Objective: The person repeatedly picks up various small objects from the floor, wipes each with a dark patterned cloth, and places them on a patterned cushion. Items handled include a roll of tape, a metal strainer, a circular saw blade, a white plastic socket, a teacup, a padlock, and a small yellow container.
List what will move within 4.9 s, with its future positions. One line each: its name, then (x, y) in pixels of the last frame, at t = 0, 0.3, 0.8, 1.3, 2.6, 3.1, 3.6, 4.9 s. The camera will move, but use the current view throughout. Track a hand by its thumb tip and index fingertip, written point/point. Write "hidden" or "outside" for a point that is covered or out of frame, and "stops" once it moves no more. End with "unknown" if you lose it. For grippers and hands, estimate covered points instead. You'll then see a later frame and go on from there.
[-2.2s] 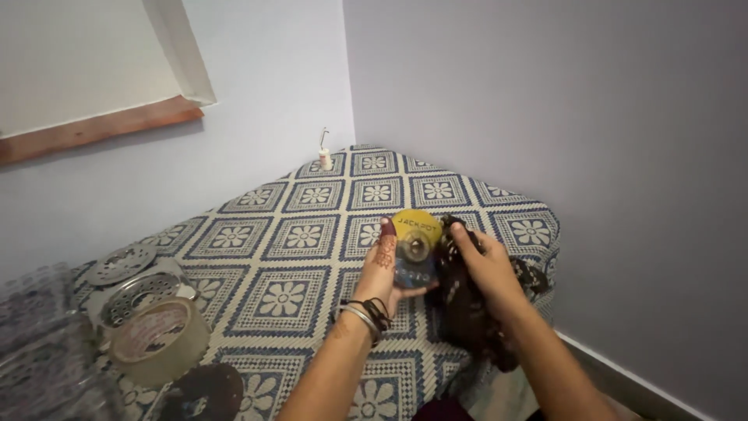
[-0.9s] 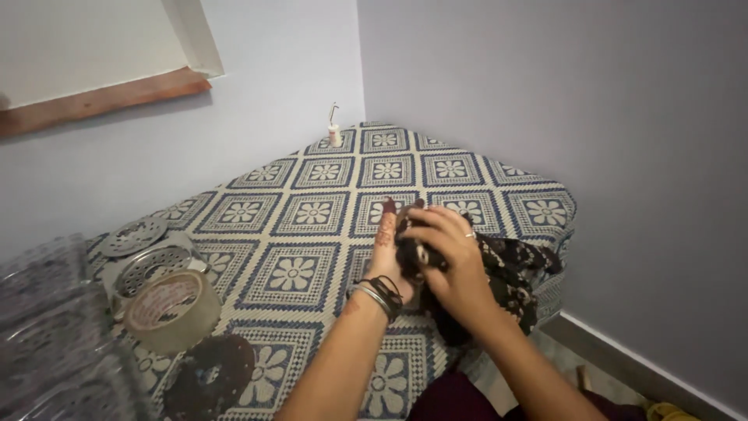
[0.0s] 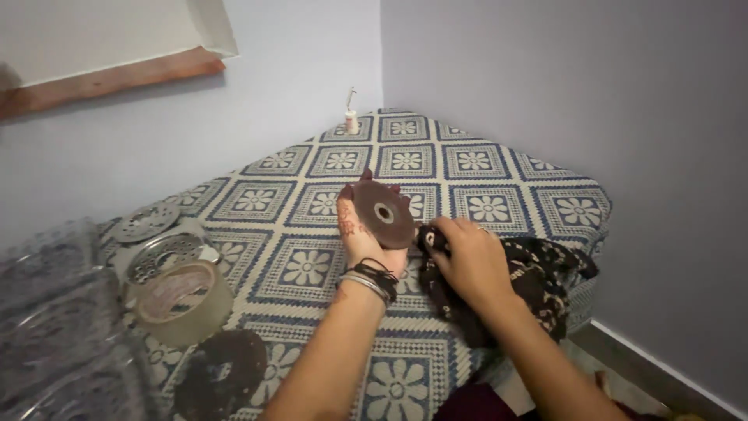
yellow and blue labelled grinding disc: (383, 214) (372, 211) (329, 314) (269, 417) outside outside hidden hidden
dark patterned cloth: (526, 281) (518, 281) (499, 279) stops
dark cutting disc: (221, 374) (221, 374) (225, 373) (228, 372) (252, 347) (222, 360) stops
left hand: (346, 186)/(372, 171) (361, 171)/(379, 167) (340, 358)/(322, 240) outside/(224, 367) outside/(227, 387) (475, 336)/(449, 281) outside outside
right hand: (432, 250)/(435, 227) (431, 254)/(422, 221) (363, 289)/(347, 314) outside/(284, 417) outside/(302, 390) (553, 360)/(539, 296) outside outside

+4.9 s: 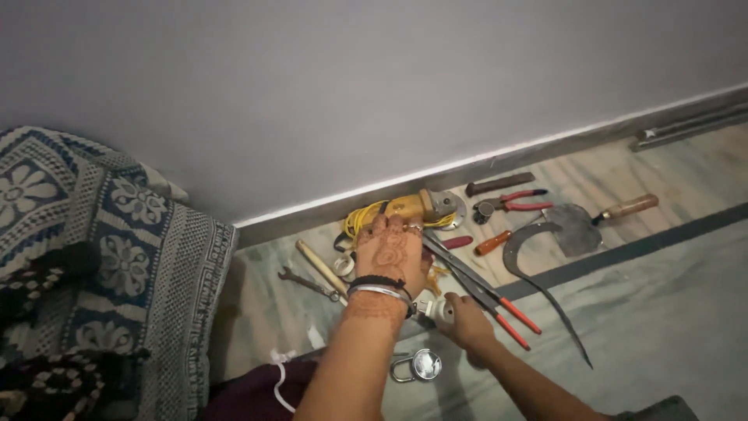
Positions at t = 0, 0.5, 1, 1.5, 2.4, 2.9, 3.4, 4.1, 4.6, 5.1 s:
dark patterned cloth: (47, 339) (47, 339) (47, 339) (47, 339) (165, 262) (152, 280) (154, 280) (133, 283) (111, 296) (32, 325)
white plug-in mosquito repellent vaporizer: (439, 310) (431, 291) (321, 239) outside hidden outside outside outside outside outside
left hand: (429, 259)/(414, 221) (412, 251)/(402, 220) (310, 268)/(298, 215) outside unknown
right hand: (441, 328)/(447, 295) (422, 302)/(431, 272) (322, 269)/(324, 205) outside outside unknown

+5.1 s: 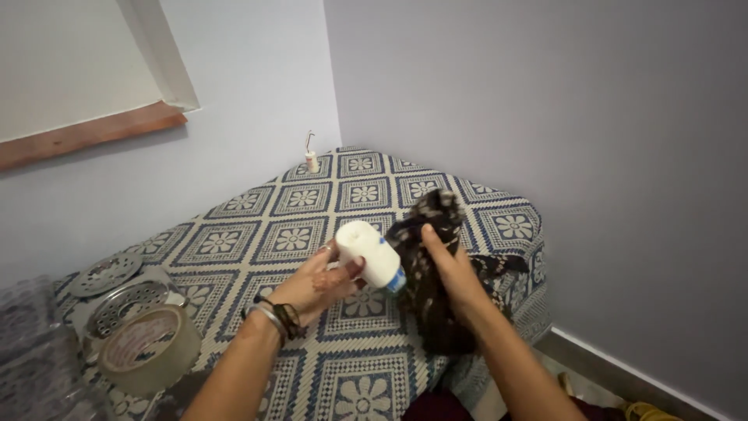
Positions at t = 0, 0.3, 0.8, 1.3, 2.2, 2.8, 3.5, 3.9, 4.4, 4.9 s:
dark patterned cloth: (435, 275) (462, 296) (460, 285) (467, 296) (384, 264) stops
white plug-in mosquito repellent vaporizer: (369, 255) (366, 247) (375, 258) (380, 264) (262, 233) (184, 207) (165, 211) (170, 216) (173, 217) (171, 211)
left hand: (359, 256)/(358, 236) (352, 242)/(349, 225) (378, 250)/(369, 229) (372, 249)/(371, 234) (267, 220)/(244, 204) (184, 222)/(162, 188) (175, 224)/(144, 203) (177, 229)/(148, 208) (175, 233)/(148, 213) (146, 224)/(125, 207)
right hand: (430, 230)/(422, 231) (389, 261)/(393, 244) (427, 233)/(419, 238) (404, 234)/(404, 227) (299, 248)/(301, 216) (191, 240)/(194, 219) (208, 264)/(201, 220) (209, 265)/(202, 220) (210, 266)/(200, 221) (215, 245)/(222, 210)

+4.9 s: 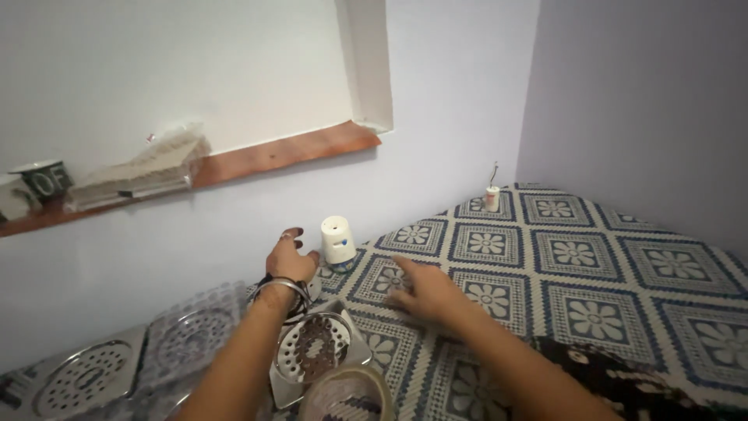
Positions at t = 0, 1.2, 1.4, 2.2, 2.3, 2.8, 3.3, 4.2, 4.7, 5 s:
left hand: (315, 254)/(299, 232) outside outside outside outside outside outside outside outside outside
right hand: (393, 302)/(400, 257) outside outside outside outside outside outside outside outside outside

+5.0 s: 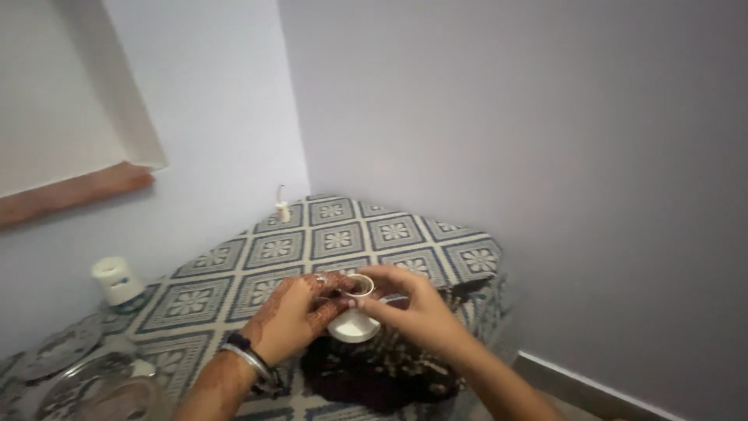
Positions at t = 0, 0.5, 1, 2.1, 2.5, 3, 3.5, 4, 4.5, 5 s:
dark patterned cloth: (392, 363) (392, 363) (397, 342) (407, 355) (379, 358) (381, 351) (376, 349) (383, 349) (377, 345) (419, 315)
white plastic bulb socket: (354, 310) (264, 317) (285, 280) (329, 282) (339, 289) (340, 295) (328, 281) (325, 283) (284, 286) (200, 302)
left hand: (349, 303)/(360, 283) (263, 311)/(272, 291) (286, 289)/(289, 272) (332, 288)/(322, 269) (347, 301)/(343, 272) (341, 294)/(336, 266) (335, 287)/(323, 263) (318, 273)/(317, 268) (286, 275)/(281, 270) (213, 293)/(199, 278)
right hand: (360, 304)/(358, 274) (304, 324)/(298, 293) (324, 317)/(319, 292) (351, 291)/(348, 284) (358, 286)/(347, 286) (390, 279)/(382, 284) (356, 280)/(351, 295) (342, 301)/(348, 300) (348, 286)/(363, 253) (212, 332)/(213, 287)

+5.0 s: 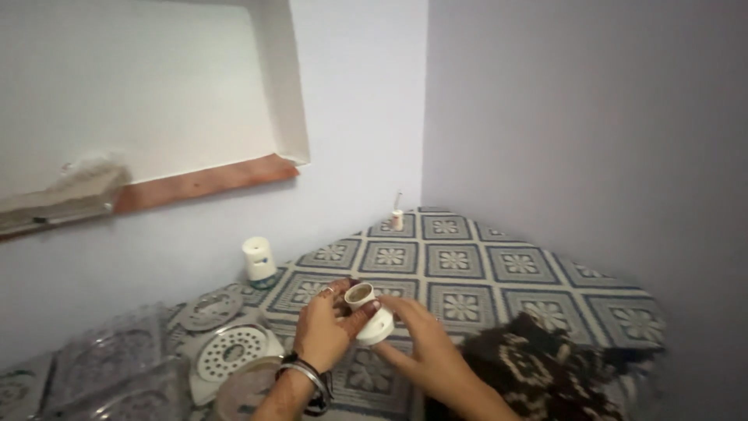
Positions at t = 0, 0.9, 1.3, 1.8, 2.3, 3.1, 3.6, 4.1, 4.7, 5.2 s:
white plastic bulb socket: (368, 313) (278, 286) (278, 287) (283, 291) (293, 300) (293, 300) hidden hidden hidden hidden
left hand: (373, 305)/(356, 283) (285, 290)/(272, 274) (286, 290)/(272, 279) (291, 296)/(273, 280) (300, 295)/(291, 263) (545, 332)/(558, 280) outside outside outside outside
right hand: (376, 348)/(380, 300) (323, 332)/(328, 316) (324, 333)/(328, 318) (321, 338)/(323, 319) (329, 335)/(334, 323) (598, 385)/(587, 341) outside outside outside outside

